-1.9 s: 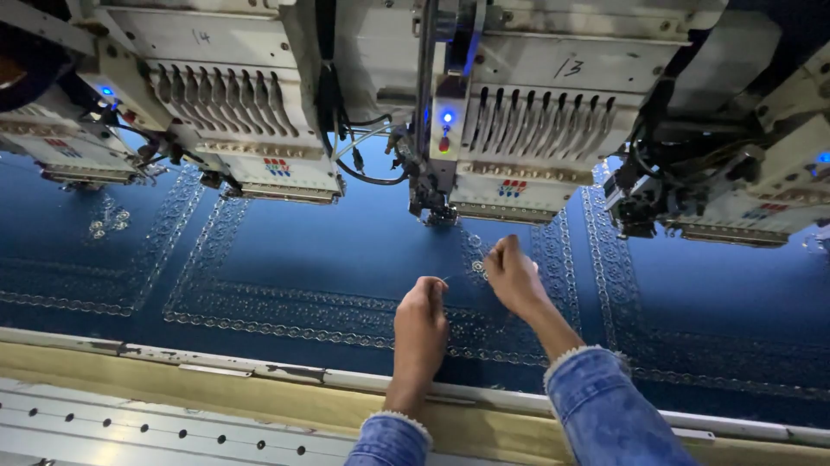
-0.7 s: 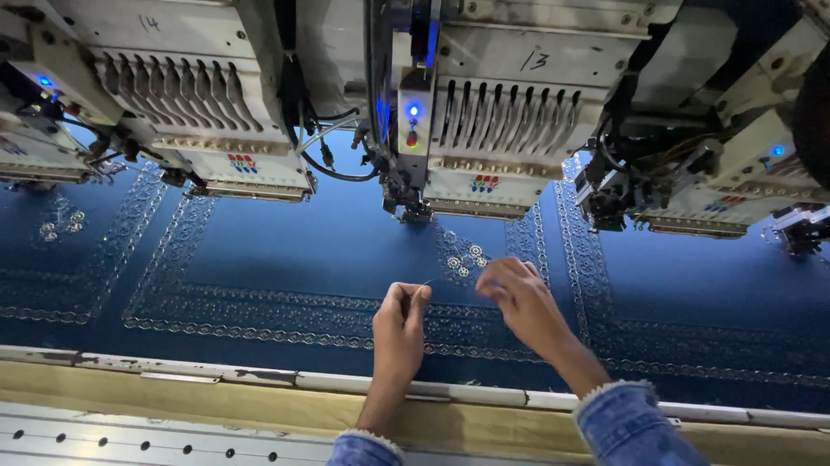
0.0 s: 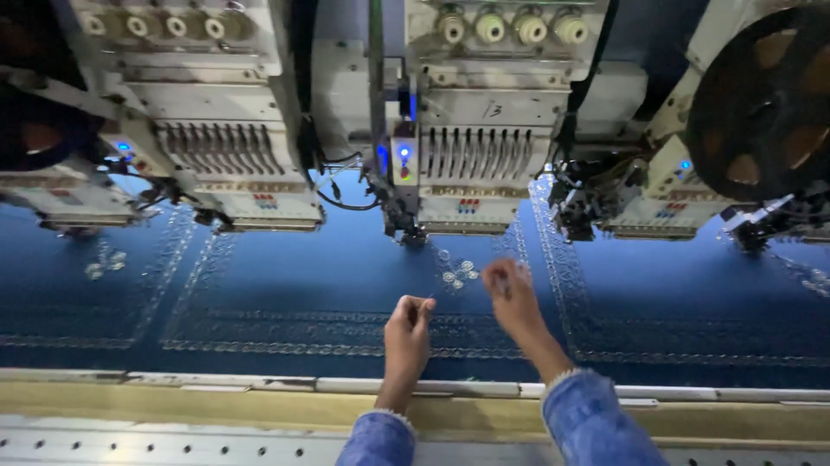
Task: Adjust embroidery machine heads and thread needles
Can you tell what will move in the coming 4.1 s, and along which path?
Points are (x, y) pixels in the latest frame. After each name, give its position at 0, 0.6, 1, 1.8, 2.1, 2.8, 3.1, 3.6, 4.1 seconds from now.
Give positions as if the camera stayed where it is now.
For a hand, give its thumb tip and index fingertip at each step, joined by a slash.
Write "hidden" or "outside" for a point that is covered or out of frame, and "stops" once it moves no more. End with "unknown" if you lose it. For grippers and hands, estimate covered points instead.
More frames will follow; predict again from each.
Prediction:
left hand: (430, 302)/(428, 311) (458, 313)/(457, 326) (628, 406)/(618, 433) unknown
right hand: (499, 278)/(489, 279) (485, 338)/(486, 339) (661, 451)/(647, 440) unknown

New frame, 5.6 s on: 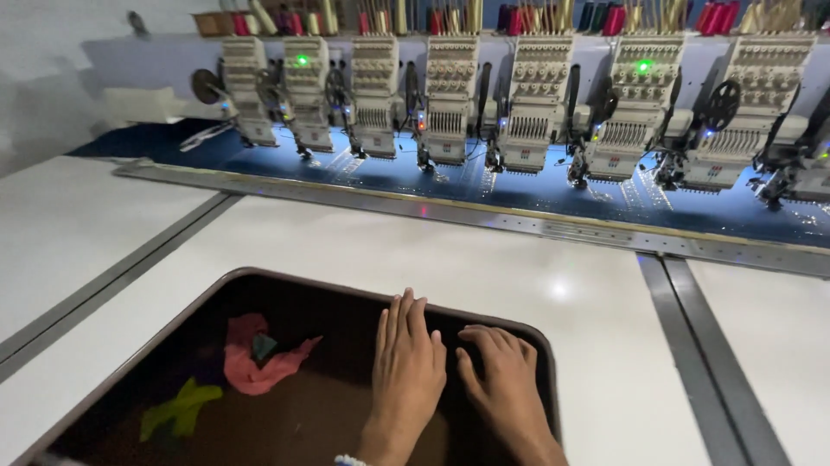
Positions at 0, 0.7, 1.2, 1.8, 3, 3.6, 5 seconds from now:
left hand: (434, 335)/(422, 300) (390, 188)/(387, 178) (422, 170)/(425, 171) (433, 177)/(436, 179) (438, 159)/(442, 158) (438, 176)/(440, 177) (442, 177)/(447, 179)
right hand: (460, 354)/(459, 337) (409, 199)/(409, 199) (442, 175)/(440, 177) (443, 175)/(445, 178) (445, 190)/(446, 197) (443, 190)/(443, 190) (445, 162)/(446, 162)

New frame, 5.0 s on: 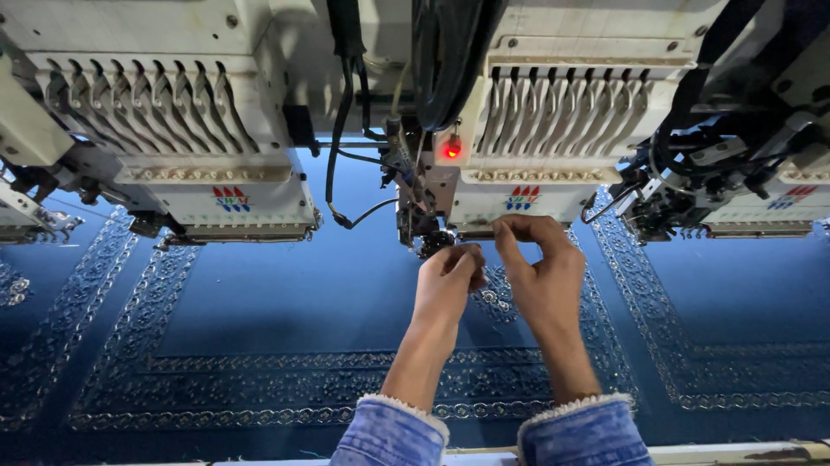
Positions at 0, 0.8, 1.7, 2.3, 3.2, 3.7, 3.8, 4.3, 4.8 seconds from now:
thin embroidery thread: (486, 238) (468, 230) (495, 257) (503, 269) (474, 268) (475, 271) (476, 269) (488, 249) (476, 241)
left hand: (473, 254)/(481, 249) (413, 232)/(423, 225) (483, 282)/(487, 286) (496, 303)/(504, 305) (479, 246)/(477, 241) (478, 272)/(479, 268) (482, 265)/(480, 259) (478, 250)/(486, 252) (464, 241)/(476, 255)
right hand: (500, 227)/(499, 224) (505, 231)/(497, 232) (514, 227)/(502, 229) (512, 233)/(501, 231) (478, 302)/(472, 296) (458, 292)/(457, 266) (458, 287)/(455, 268) (493, 250)/(498, 255) (488, 245)/(488, 243)

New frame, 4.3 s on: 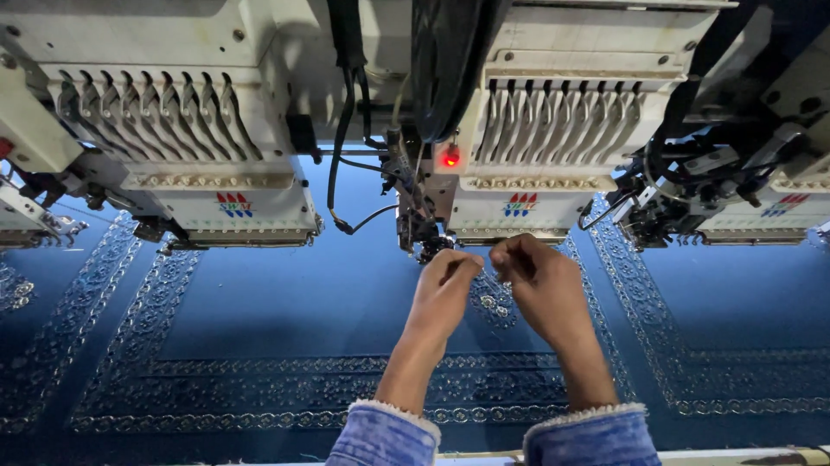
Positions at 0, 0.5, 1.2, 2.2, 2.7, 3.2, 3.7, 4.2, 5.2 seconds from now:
thin embroidery thread: (486, 256) (475, 249) (473, 240) (465, 242) (459, 244) (454, 266) (455, 270) (459, 288) (451, 261)
left hand: (476, 257)/(484, 259) (463, 249)/(475, 262) (462, 240)/(468, 244) (465, 258)/(465, 254) (444, 259)/(449, 257) (456, 312)/(444, 315) (447, 271)/(451, 272) (456, 267)/(477, 265) (423, 291)/(435, 292)
right hand: (492, 257)/(496, 262) (486, 253)/(486, 251) (490, 237)/(486, 236) (482, 242)/(477, 242) (479, 242)/(473, 236) (460, 253)/(456, 259) (466, 276)/(457, 278) (466, 312)/(456, 310) (463, 255)/(463, 253)

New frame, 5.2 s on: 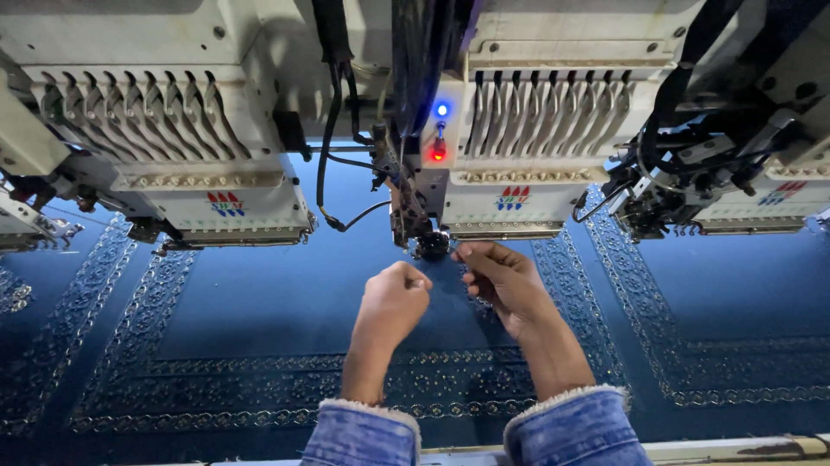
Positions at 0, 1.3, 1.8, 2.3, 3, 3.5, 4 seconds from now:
thin embroidery thread: (447, 256) (462, 248) (463, 258) (438, 276) (449, 283) (467, 262) (450, 278)
left hand: (420, 287)/(433, 287) (442, 253)/(454, 248) (444, 276)/(458, 279) (363, 259)/(367, 261) (462, 321)/(460, 315) (452, 311)/(455, 313) (437, 275)/(440, 286)
right hand: (459, 250)/(460, 248) (470, 245)/(471, 249) (471, 252)/(472, 276) (457, 289)/(451, 299) (461, 270)/(453, 253) (489, 256)/(475, 254) (479, 258)/(465, 257)

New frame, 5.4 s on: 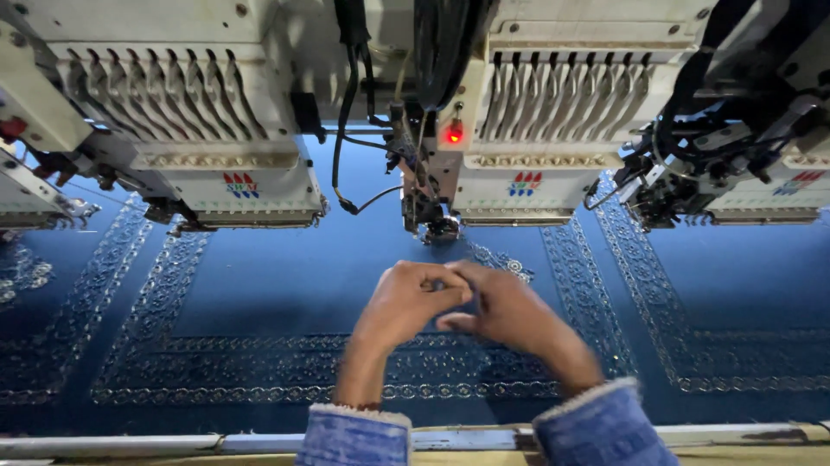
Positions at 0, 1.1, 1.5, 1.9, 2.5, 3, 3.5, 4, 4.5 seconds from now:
thin embroidery thread: (456, 287) (459, 254) (459, 252) (460, 252) (449, 257) (466, 262) (470, 275) (453, 299) (453, 267)
left hand: (470, 293)/(466, 290) (418, 254)/(420, 256) (418, 252)/(429, 247) (441, 251)/(452, 269) (428, 269)/(446, 271) (454, 287)/(471, 293) (455, 263)/(471, 258) (456, 298)/(456, 294) (444, 269)/(442, 267)
right hand: (444, 325)/(435, 277) (477, 263)/(463, 258) (475, 263)/(463, 256) (477, 262)/(466, 258) (463, 261)/(459, 248) (479, 246)/(469, 242) (475, 311)/(463, 304) (437, 316)/(451, 329) (469, 267)/(461, 266)

